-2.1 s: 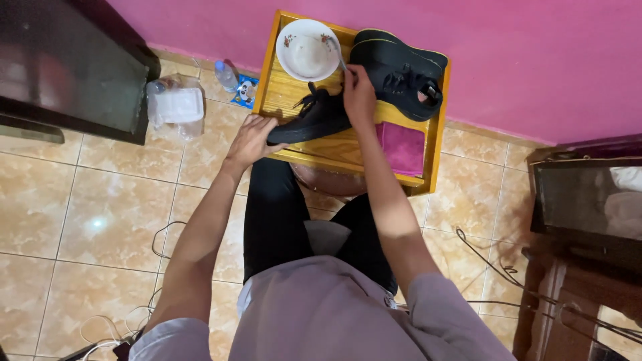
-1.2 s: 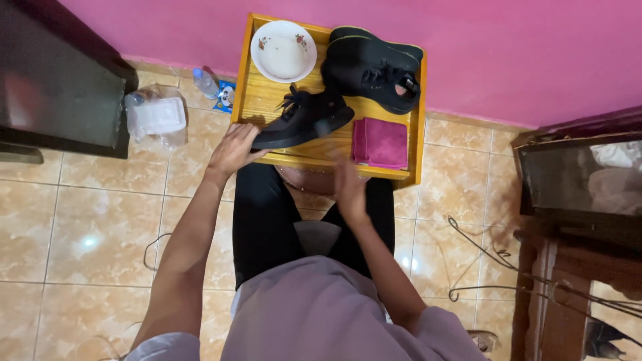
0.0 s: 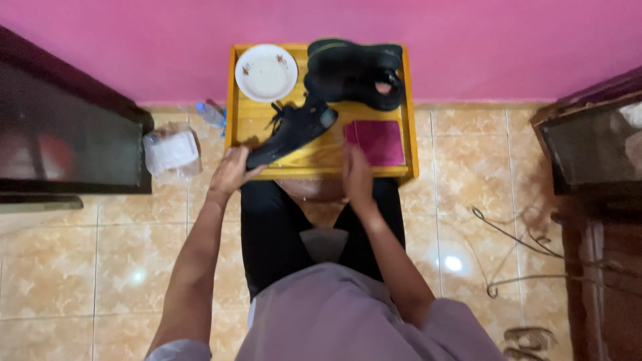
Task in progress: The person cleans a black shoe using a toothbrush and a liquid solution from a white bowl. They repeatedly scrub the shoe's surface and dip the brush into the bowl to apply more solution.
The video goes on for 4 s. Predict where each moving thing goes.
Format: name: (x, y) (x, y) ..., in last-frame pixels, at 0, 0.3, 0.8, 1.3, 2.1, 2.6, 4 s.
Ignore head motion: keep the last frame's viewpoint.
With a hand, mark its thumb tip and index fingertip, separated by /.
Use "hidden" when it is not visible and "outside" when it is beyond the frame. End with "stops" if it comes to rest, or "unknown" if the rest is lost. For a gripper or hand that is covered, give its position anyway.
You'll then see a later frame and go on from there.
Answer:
toothbrush: (339, 136) (340, 134) (328, 138) (326, 139) (337, 137) (279, 179) (305, 164)
left hand: (264, 168)/(250, 152) (264, 168)/(250, 152) (264, 167)/(252, 150) (264, 166)/(251, 151) (263, 168)/(250, 152) (267, 170)/(256, 150) (292, 160)/(280, 142)
right hand: (344, 154)/(343, 151) (348, 149)/(346, 150) (337, 153)/(330, 147) (332, 154)/(330, 147) (336, 164)/(332, 155) (288, 200)/(285, 187) (318, 187)/(313, 179)

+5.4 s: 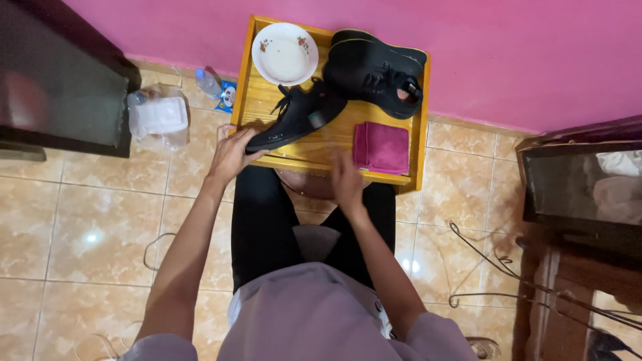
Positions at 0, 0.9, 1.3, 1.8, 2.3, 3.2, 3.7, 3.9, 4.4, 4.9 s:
toothbrush: (329, 141) (335, 136) (344, 139) (307, 153) (311, 145) (347, 130) (328, 142) (364, 121) (338, 134) (348, 134)
right hand: (331, 156)/(333, 157) (345, 155)/(341, 153) (348, 162)/(347, 157) (313, 176)/(310, 169) (308, 167)/(310, 160) (353, 148)/(350, 140) (337, 161)/(338, 159) (368, 141)/(365, 131) (349, 155)/(341, 148) (352, 153)/(350, 150)

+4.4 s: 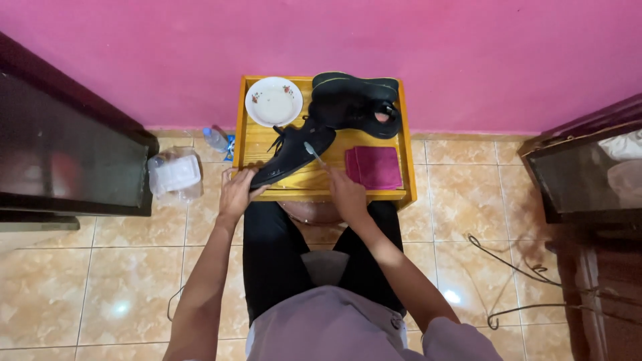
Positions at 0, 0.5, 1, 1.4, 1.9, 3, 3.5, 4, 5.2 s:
toothbrush: (320, 161) (329, 160) (316, 176) (319, 176) (301, 185) (287, 190) (272, 190) (262, 196) (342, 144)
left hand: (268, 186)/(259, 170) (269, 186)/(260, 170) (272, 185)/(262, 170) (272, 187)/(268, 168) (269, 186)/(262, 167) (263, 189)/(254, 168) (264, 186)/(253, 169) (266, 188)/(250, 159) (269, 180)/(257, 171)
right hand: (332, 179)/(325, 174) (335, 177)/(334, 175) (323, 195)/(324, 191) (326, 195)/(326, 193) (310, 202)/(308, 196) (295, 208)/(291, 200) (282, 211)/(283, 205) (271, 214)/(266, 202) (345, 161)/(342, 152)

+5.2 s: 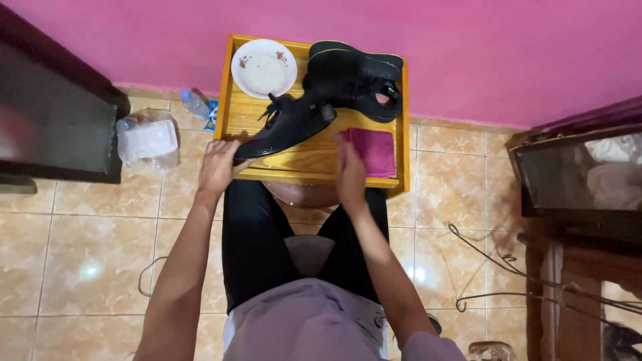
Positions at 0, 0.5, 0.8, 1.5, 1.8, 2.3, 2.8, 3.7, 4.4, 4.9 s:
toothbrush: (336, 130) (306, 160) (279, 171) (319, 151) (302, 167) (329, 143) (303, 156) (331, 137) (297, 166) (278, 172)
right hand: (338, 149)/(335, 138) (312, 181)/(310, 176) (289, 194)/(289, 179) (321, 172)/(328, 163) (304, 185)/(307, 181) (330, 166)/(329, 157) (309, 175)/(309, 170) (338, 152)/(332, 145) (306, 185)/(300, 182) (283, 198)/(285, 182)

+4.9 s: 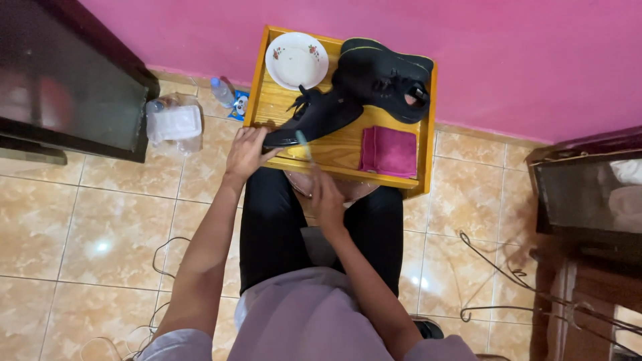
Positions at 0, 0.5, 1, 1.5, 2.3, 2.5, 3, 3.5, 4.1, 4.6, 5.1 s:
toothbrush: (309, 155) (327, 87) (325, 65) (323, 68) (329, 65) (331, 70) (334, 72) (357, 120) (357, 151) (334, 149) (360, 143)
left hand: (279, 148)/(267, 133) (279, 146)/(268, 130) (281, 149)/(269, 133) (281, 145)/(268, 132) (287, 146)/(273, 132) (288, 147)/(275, 131) (291, 146)/(278, 130) (291, 147)/(276, 132) (293, 152)/(275, 136) (290, 151)/(271, 133) (287, 152)/(269, 139)
right hand: (312, 181)/(314, 166) (335, 107)/(338, 101) (329, 74)/(330, 70) (327, 74)/(329, 71) (333, 74)/(335, 67) (336, 78)/(337, 72) (339, 78)/(338, 76) (359, 148)/(359, 130) (354, 171)/(355, 159) (338, 171)/(338, 157) (359, 167)/(359, 154)

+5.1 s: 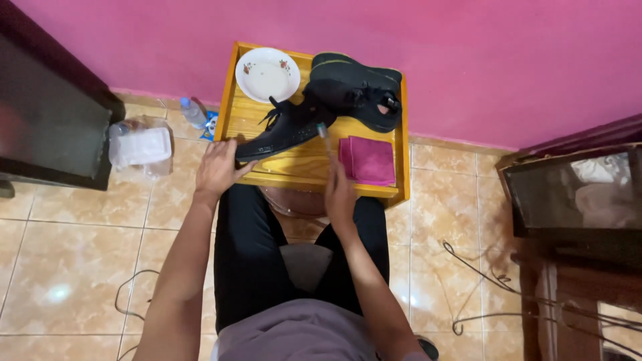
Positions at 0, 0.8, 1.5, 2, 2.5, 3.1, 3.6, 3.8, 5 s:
toothbrush: (329, 148) (336, 134) (336, 136) (320, 145) (309, 150) (277, 161) (258, 166) (264, 170) (296, 153)
left hand: (256, 162)/(235, 149) (258, 160)/(237, 146) (256, 161)/(239, 146) (253, 160)/(235, 147) (252, 160)/(234, 147) (253, 158)/(235, 145) (253, 159)/(238, 144) (254, 159)/(240, 141) (253, 158)/(242, 137)
right hand: (330, 172)/(329, 159) (334, 159)/(334, 143) (337, 159)/(335, 147) (325, 170)/(323, 152) (314, 175)/(313, 159) (282, 188)/(281, 169) (269, 192)/(264, 171) (273, 191)/(271, 172) (298, 176)/(299, 166)

